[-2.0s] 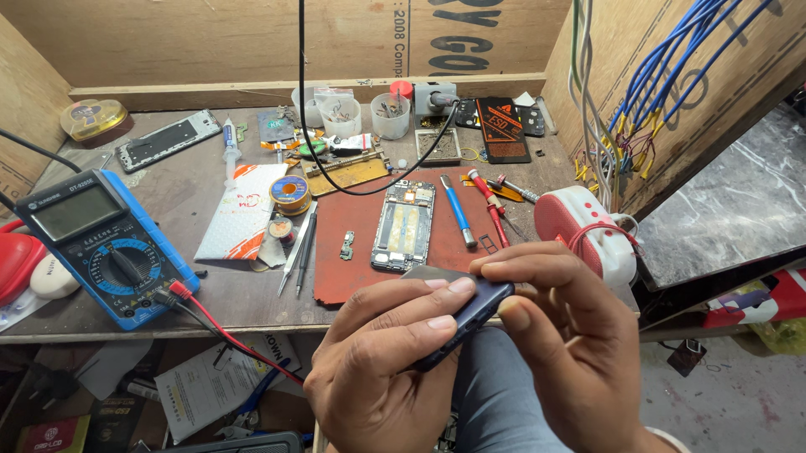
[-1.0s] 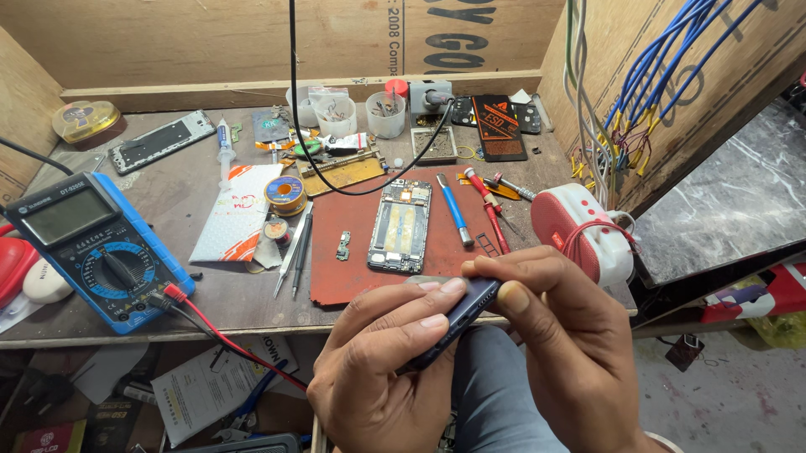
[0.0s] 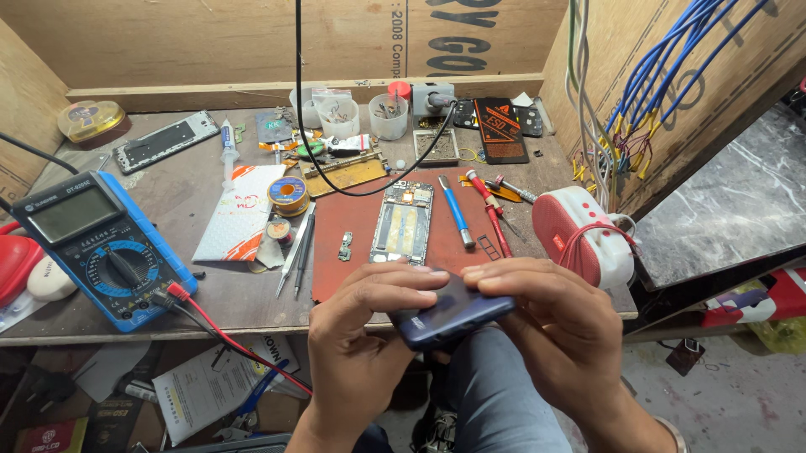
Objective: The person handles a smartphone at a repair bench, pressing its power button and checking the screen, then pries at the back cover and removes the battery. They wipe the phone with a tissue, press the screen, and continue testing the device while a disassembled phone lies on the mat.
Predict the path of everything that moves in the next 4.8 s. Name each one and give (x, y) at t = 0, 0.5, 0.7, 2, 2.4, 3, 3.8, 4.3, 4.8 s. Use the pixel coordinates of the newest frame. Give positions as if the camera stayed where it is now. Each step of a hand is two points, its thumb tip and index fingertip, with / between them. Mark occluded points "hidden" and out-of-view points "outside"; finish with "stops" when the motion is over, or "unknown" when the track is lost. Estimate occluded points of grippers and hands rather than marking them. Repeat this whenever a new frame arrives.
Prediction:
dark blue smartphone: (451, 310) (454, 299) (453, 298) (446, 306) (444, 309) (450, 273) (434, 291) (430, 267) (414, 256)
left hand: (432, 318)/(427, 298) (416, 314)/(411, 288) (411, 311)/(410, 287) (435, 315)/(410, 292) (443, 319)/(418, 296) (456, 319)/(432, 269) (473, 350)/(411, 254) (431, 323)/(413, 266) (417, 300)/(414, 266)
right hand: (491, 307)/(486, 284) (514, 300)/(510, 274) (515, 296)/(508, 271) (491, 308)/(496, 281) (475, 302)/(483, 270) (473, 300)/(443, 289) (459, 294)/(428, 314) (462, 300)/(441, 267) (472, 295)/(445, 255)

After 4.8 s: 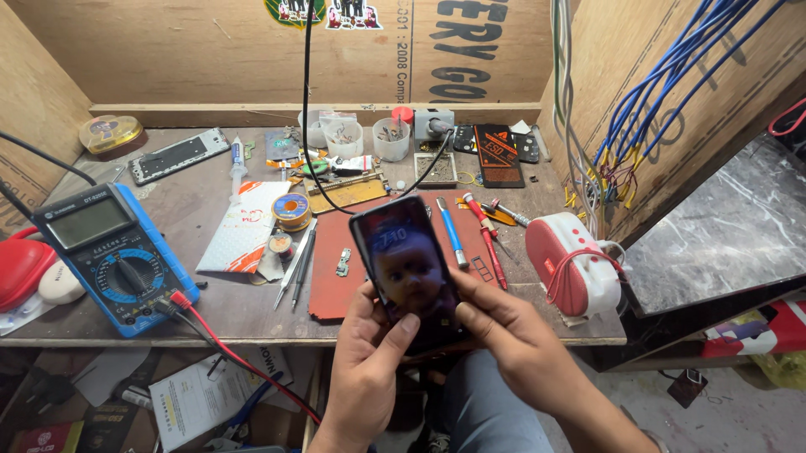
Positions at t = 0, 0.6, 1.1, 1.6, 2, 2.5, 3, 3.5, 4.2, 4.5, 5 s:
dark blue smartphone: (408, 274) (380, 275) (402, 293) (402, 294) (420, 313) (419, 316) (418, 320) (411, 316) (427, 267) (439, 256) (443, 260)
small black SIM tray: (481, 268) (481, 268) (479, 259) (458, 251) (436, 242) (435, 259) (430, 267) hidden hidden hidden hidden
left hand: (409, 317)/(408, 283) (386, 309)/(373, 266) (395, 324)/(392, 282) (395, 324)/(389, 281) (395, 348)/(415, 297) (397, 347)/(417, 298) (395, 347)/(415, 300) (391, 343)/(409, 298) (435, 302)/(410, 252) (429, 299)/(410, 233) (426, 309)/(414, 250)
right hand: (463, 314)/(438, 274) (487, 276)/(486, 247) (485, 270)/(484, 242) (492, 252)/(486, 226) (451, 241)/(440, 218) (451, 261)/(441, 246) (448, 271)/(435, 260) (453, 315)/(428, 276) (461, 266)/(423, 261) (438, 320)/(447, 223) (480, 261)/(443, 246)

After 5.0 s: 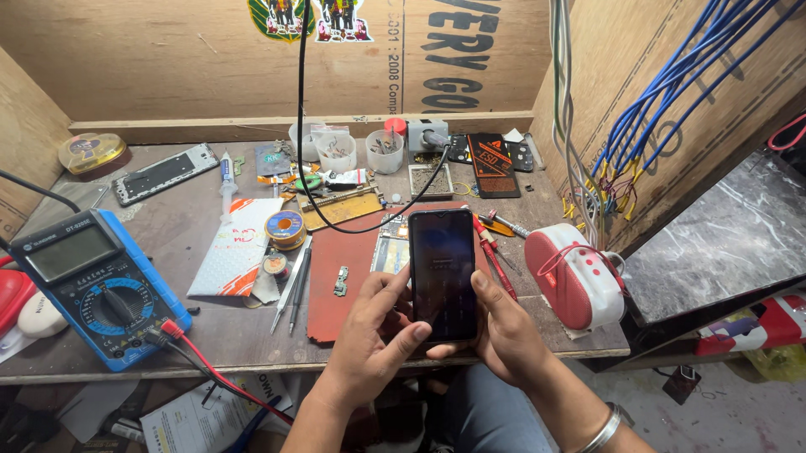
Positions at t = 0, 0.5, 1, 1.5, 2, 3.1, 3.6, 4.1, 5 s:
dark blue smartphone: (443, 276) (444, 276) (443, 277) (442, 273) (442, 279) (469, 253) (473, 259) (437, 443) (374, 413)
left hand: (428, 328)/(414, 266) (422, 338)/(414, 264) (417, 336)/(412, 264) (425, 331)/(408, 256) (446, 373)/(410, 254) (368, 312)/(397, 269) (374, 310)/(400, 271) (323, 305)/(354, 284) (326, 285)/(311, 288)
right hand: (481, 276)/(442, 260) (472, 322)/(445, 260) (473, 340)/(441, 257) (459, 327)/(438, 267) (484, 275)/(421, 289) (513, 237)/(437, 236) (524, 241)/(434, 234) (477, 418)/(407, 428) (337, 357)/(296, 401)

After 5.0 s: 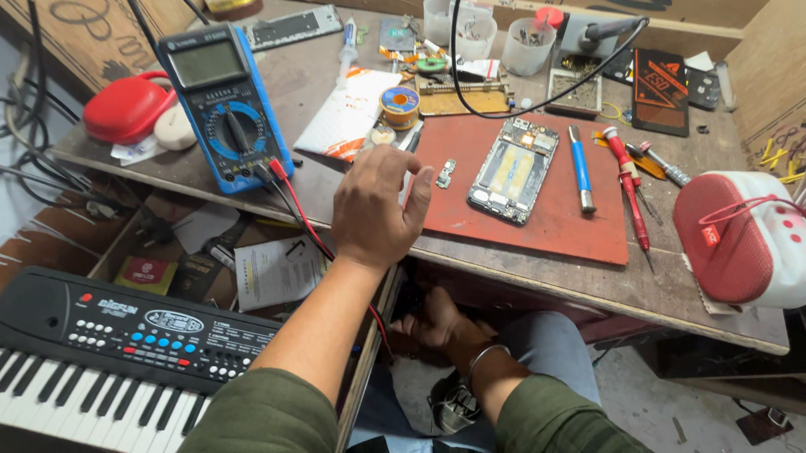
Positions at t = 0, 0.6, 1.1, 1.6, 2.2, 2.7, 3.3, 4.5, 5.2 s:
dark blue smartphone: (436, 317) (409, 301) (411, 297) (412, 301) (416, 299) (416, 295) (417, 297) (533, 360) (595, 314)
right hand: (408, 258)/(361, 285) (409, 254)/(369, 271) (418, 259)/(383, 267) (411, 271)/(393, 279) (413, 276)/(395, 283) (414, 279)/(396, 282) (411, 278)/(392, 281) (583, 386)/(513, 332) (705, 373)/(585, 272)

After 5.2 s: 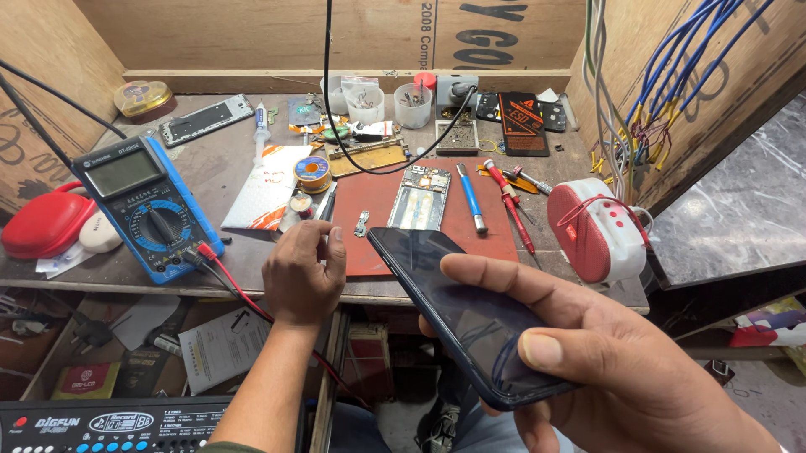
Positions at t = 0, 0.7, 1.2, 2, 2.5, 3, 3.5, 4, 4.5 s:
dark blue smartphone: (469, 315) (483, 287) (449, 381) (364, 345) (360, 339) (362, 337) (365, 339) (374, 344) (379, 350)
right hand: (529, 338)/(466, 283) (526, 348)/(480, 259) (484, 393)/(451, 380) (355, 332)/(347, 337) (344, 318)/(338, 340) (354, 320)/(349, 334) (350, 313)/(343, 327) (357, 321)/(350, 313) (366, 330)/(352, 322)

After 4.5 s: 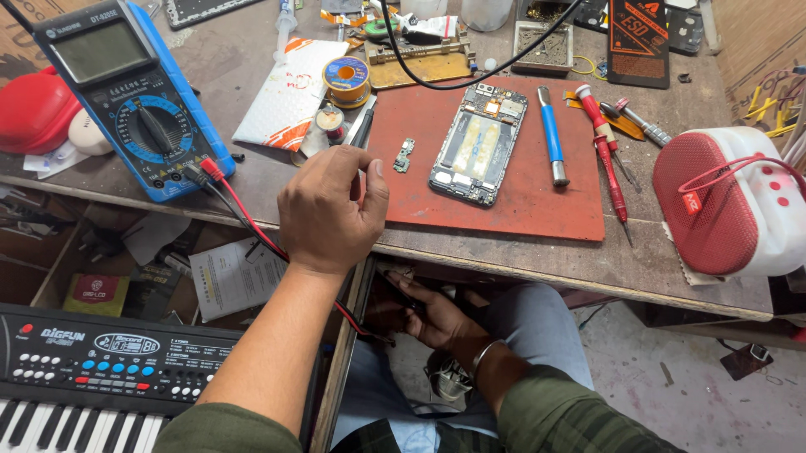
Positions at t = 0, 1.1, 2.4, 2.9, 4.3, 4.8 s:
dark blue smartphone: (403, 294) (404, 298) (406, 296) (407, 296) (502, 366) (541, 200)
left hand: (376, 163)/(368, 172) (375, 163)/(366, 174) (376, 161)/(367, 175) (377, 162)/(368, 174) (371, 165)/(365, 169) (444, 192)/(432, 163)
right hand: (392, 273)/(377, 261) (395, 274)/(395, 288) (403, 278)/(401, 287) (409, 279)/(406, 283) (539, 367)/(530, 335) (548, 250)/(600, 187)

